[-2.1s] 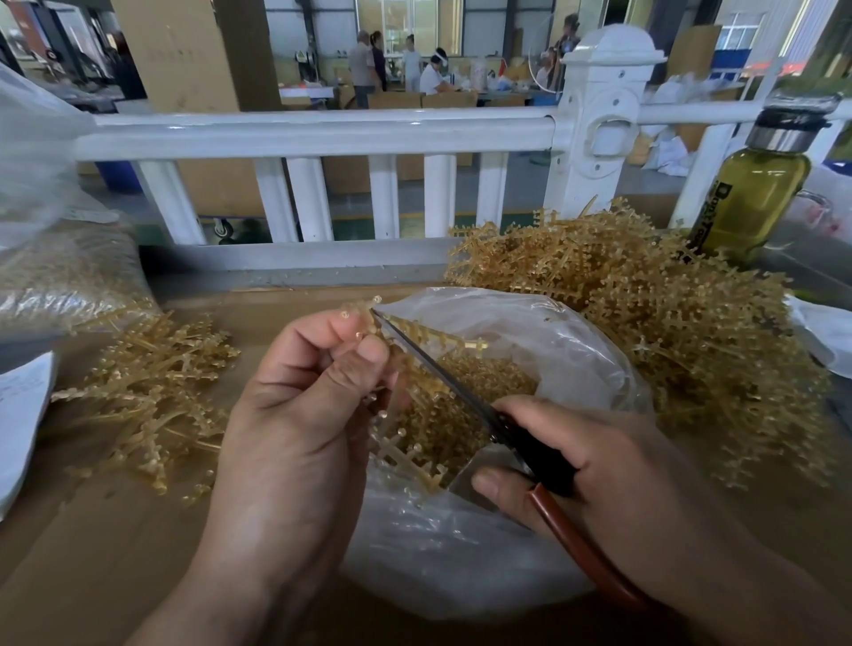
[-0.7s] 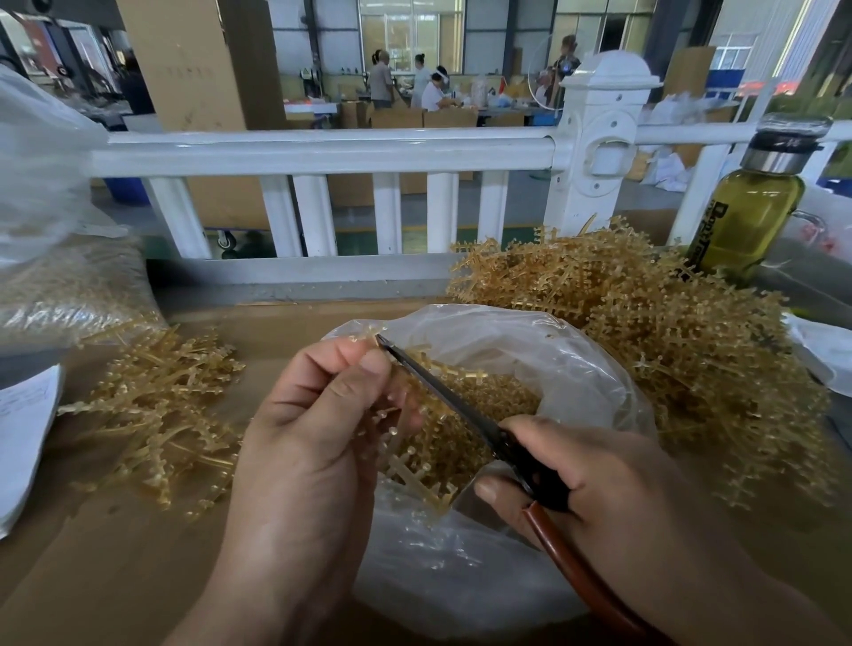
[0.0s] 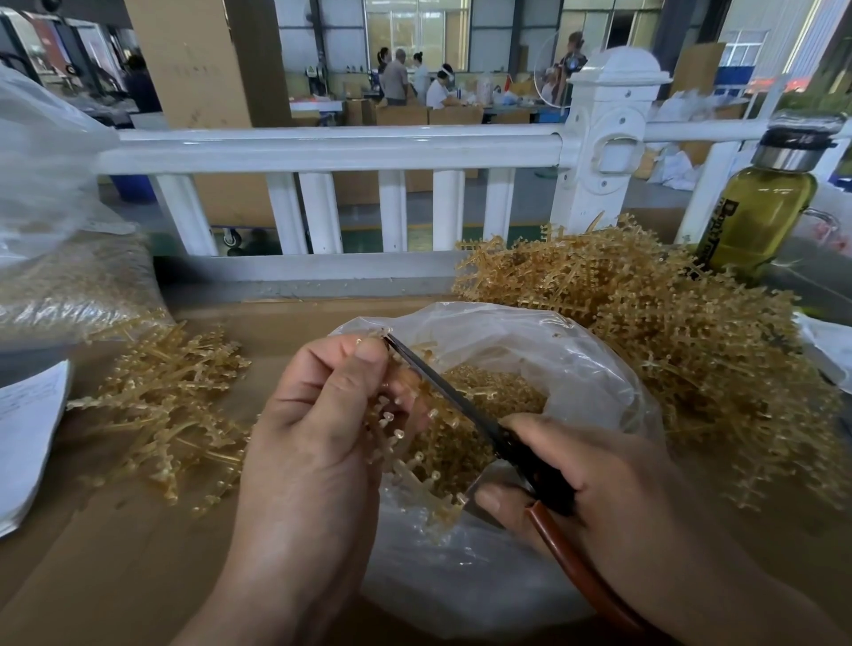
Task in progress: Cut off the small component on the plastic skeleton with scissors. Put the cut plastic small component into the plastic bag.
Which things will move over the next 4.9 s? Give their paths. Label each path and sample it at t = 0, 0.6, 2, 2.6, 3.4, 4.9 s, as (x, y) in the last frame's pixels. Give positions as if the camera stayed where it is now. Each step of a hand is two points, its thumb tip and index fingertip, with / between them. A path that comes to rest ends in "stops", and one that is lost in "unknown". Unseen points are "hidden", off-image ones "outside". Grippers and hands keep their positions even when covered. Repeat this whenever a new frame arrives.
scissors with red-brown handles: (522, 459) (524, 460) (522, 462) (524, 458) (618, 396) (593, 375)
amber plastic skeleton: (406, 429) (417, 434) (415, 439) (413, 433) (515, 422) (489, 386)
left hand: (385, 347)/(392, 366) (391, 361)/(403, 378) (395, 363)/(400, 374) (393, 362)/(400, 375) (466, 397)/(424, 355) (485, 416)/(470, 414)
right hand: (485, 496)/(496, 463) (483, 487)/(493, 453) (483, 485)/(491, 451) (486, 486)/(496, 463) (543, 414)/(564, 369) (540, 384)/(538, 340)

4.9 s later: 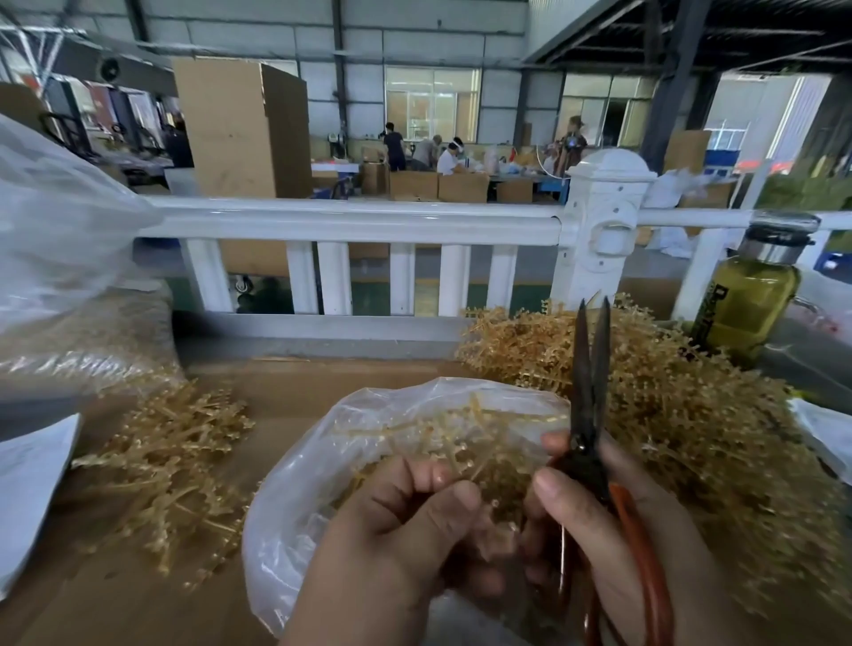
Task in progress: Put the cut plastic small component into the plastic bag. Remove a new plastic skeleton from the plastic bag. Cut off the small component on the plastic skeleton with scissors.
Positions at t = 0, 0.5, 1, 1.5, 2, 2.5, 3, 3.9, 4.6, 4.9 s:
scissors with red-brown handles: (586, 477) (567, 506) (547, 535) (528, 564) (521, 558) (523, 553) (519, 556) (515, 560) (526, 559) (523, 555)
amber plastic skeleton: (486, 480) (439, 453) (393, 427) (349, 401) (356, 404) (352, 396) (346, 394) (339, 398) (348, 399) (348, 404)

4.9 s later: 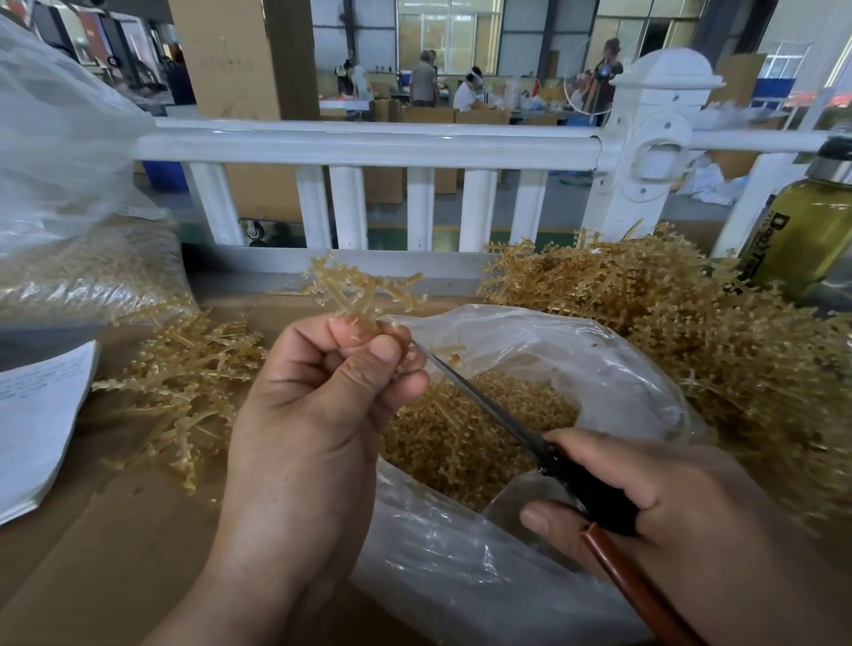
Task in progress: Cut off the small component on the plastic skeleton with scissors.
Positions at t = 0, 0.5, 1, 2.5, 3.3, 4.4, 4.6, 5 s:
amber plastic skeleton: (375, 314) (400, 331) (411, 332) (415, 332) stops
left hand: (395, 353)/(376, 345) (414, 347)/(401, 350) (421, 363)/(410, 365) (430, 363)/(416, 365) (432, 371)/(420, 378) (407, 351)/(419, 374) (404, 350)/(422, 377) (411, 354)/(421, 378)
right hand: (524, 524)/(535, 475) (522, 524)/(523, 453) (521, 515)/(526, 449) (521, 527)/(523, 462) (513, 515)/(518, 457) (522, 508)/(530, 430) (527, 501)/(531, 440) (534, 505)/(531, 462)

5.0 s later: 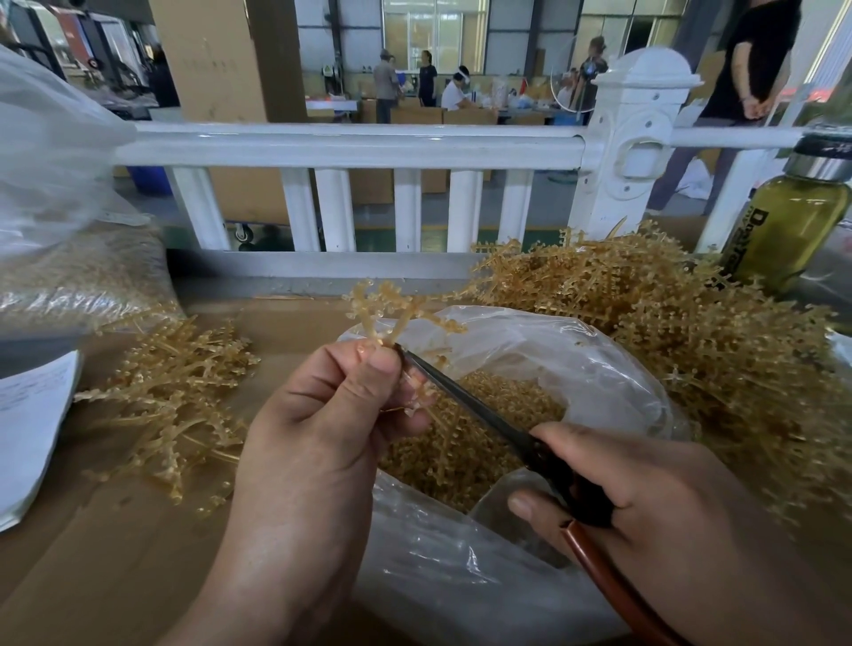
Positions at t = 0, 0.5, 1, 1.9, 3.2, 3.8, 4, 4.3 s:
amber plastic skeleton: (398, 333) (396, 335) (412, 348) (402, 352) stops
left hand: (392, 359)/(403, 383) (392, 358)/(401, 385) (386, 366)/(403, 375) (395, 370)/(391, 377) (437, 388)/(407, 382) (414, 372)/(403, 380) (400, 372)/(401, 381) (400, 372)/(402, 380)
right hand: (517, 506)/(515, 463) (509, 513)/(520, 471) (497, 505)/(515, 474) (522, 562)/(494, 453) (505, 504)/(516, 457) (509, 500)/(522, 468) (509, 503)/(522, 466) (509, 512)/(516, 460)

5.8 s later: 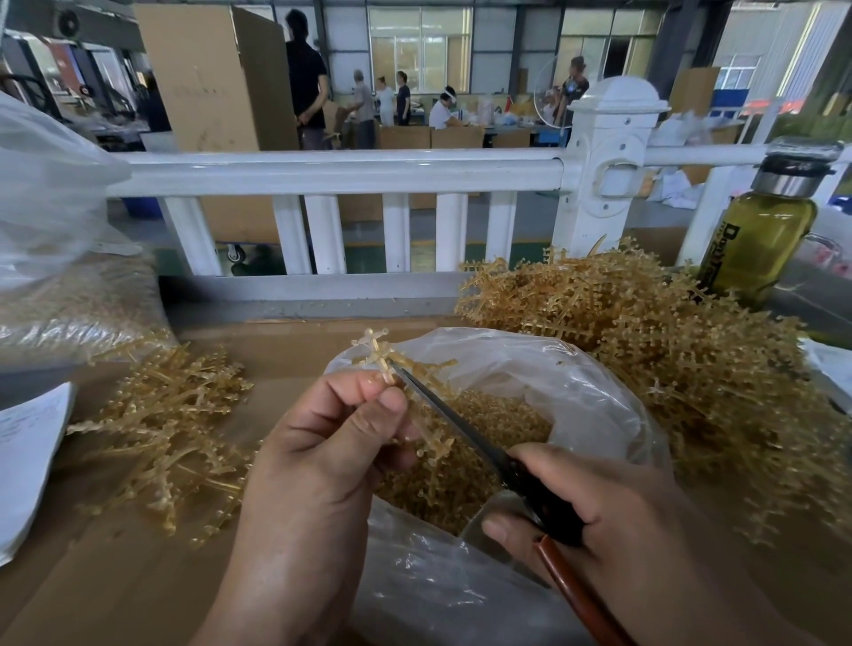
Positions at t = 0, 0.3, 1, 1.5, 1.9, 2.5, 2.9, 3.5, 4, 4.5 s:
scissors with red-brown handles: (528, 490) (528, 489) (522, 498) (524, 497) (523, 497) (520, 500) (516, 504) (526, 498) (524, 498) (520, 495)
amber plastic skeleton: (403, 384) (403, 394) (398, 398) (400, 396) (399, 396) (399, 393) (398, 388) (409, 415) (403, 416) (411, 411)
left hand: (420, 413)/(400, 408) (382, 382)/(395, 408) (377, 391)/(385, 409) (378, 387)/(390, 404) (375, 390)/(390, 404) (368, 383)/(386, 403) (375, 386)/(381, 394) (387, 392)/(386, 380) (373, 397)/(374, 397) (389, 395)/(384, 404)
right hand: (489, 529)/(500, 470) (489, 523)/(503, 477) (471, 547)/(489, 501) (471, 554)/(480, 468) (479, 540)/(490, 494) (477, 536)/(491, 497) (476, 563)/(480, 477) (490, 548)/(509, 494) (485, 544)/(503, 498) (477, 541)/(493, 471)

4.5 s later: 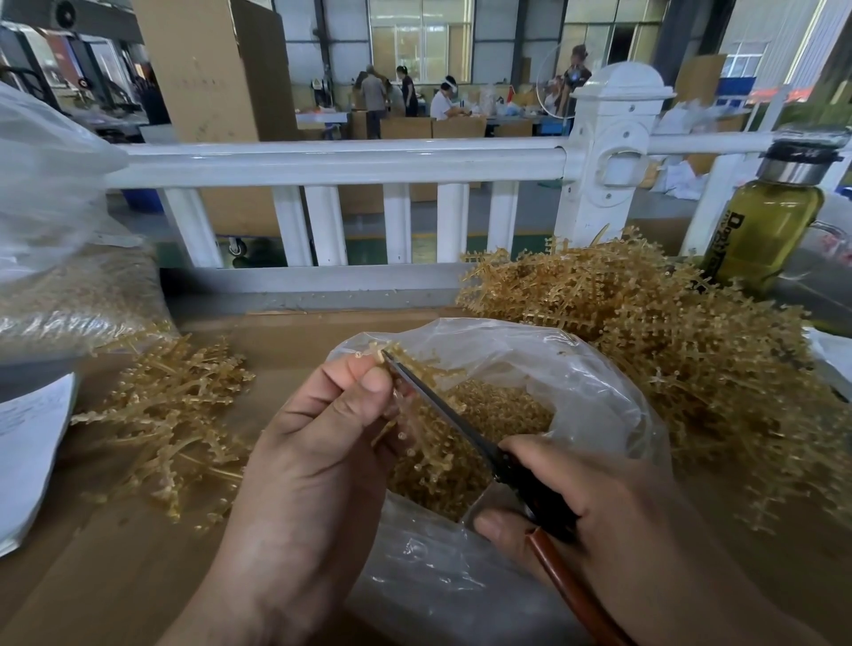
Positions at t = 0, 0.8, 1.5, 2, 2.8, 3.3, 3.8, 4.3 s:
scissors with red-brown handles: (520, 482) (522, 485) (517, 484) (520, 480) (520, 482) (563, 449) (586, 434) (614, 417)
amber plastic skeleton: (411, 400) (416, 399) (414, 396) (421, 399) (421, 401) (403, 423) (518, 605) (518, 524)
left hand: (389, 383)/(384, 392) (388, 380)/(394, 379) (389, 379)/(388, 383) (406, 392)/(403, 385) (404, 392)/(397, 386) (406, 389)/(388, 393) (553, 554)/(512, 500) (440, 371)/(510, 417)
right hand: (477, 527)/(493, 459) (481, 517)/(498, 478) (478, 526)/(488, 471) (498, 538)/(478, 430) (482, 507)/(500, 476) (523, 473)/(511, 417) unknown

